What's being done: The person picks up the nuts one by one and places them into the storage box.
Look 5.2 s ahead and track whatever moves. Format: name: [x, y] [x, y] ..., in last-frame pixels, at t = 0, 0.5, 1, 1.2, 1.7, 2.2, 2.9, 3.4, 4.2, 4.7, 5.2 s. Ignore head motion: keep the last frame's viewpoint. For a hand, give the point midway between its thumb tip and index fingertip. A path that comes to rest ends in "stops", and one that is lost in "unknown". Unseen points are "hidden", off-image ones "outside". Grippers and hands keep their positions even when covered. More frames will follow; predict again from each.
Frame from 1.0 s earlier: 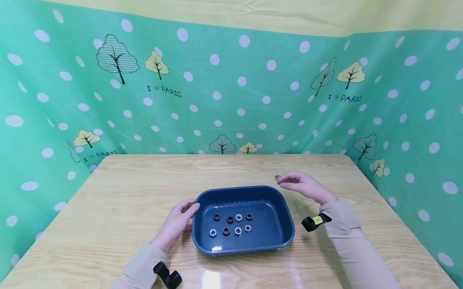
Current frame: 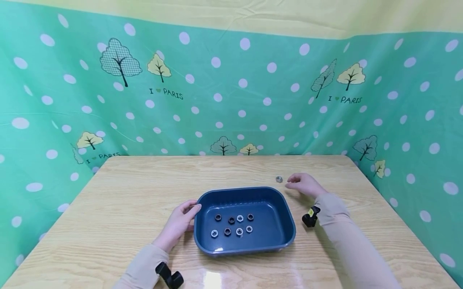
silver hex nut: [279, 179] [279, 179] [279, 179] [279, 179] [279, 180] [279, 180] [278, 182] [280, 182] [284, 176] [284, 172] [272, 168]
right hand: [285, 185] [281, 182] [279, 182] [279, 182] [278, 182] [278, 183] [278, 185] [280, 184] [284, 178] [282, 174] [271, 170]

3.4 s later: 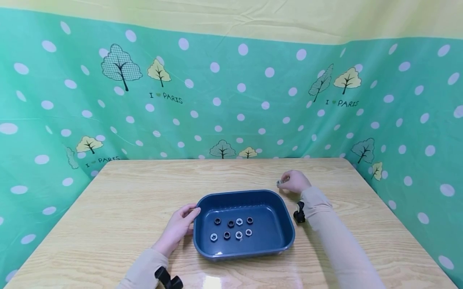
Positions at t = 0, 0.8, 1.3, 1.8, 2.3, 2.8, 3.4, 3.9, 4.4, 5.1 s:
silver hex nut: [279, 184] [283, 178] [282, 174] [271, 170] [258, 171] [236, 180] [221, 208] [221, 221] [223, 224] [223, 226]
right hand: [279, 186] [282, 181] [281, 176] [270, 173] [256, 173] [234, 182] [219, 211] [220, 223] [221, 227] [221, 229]

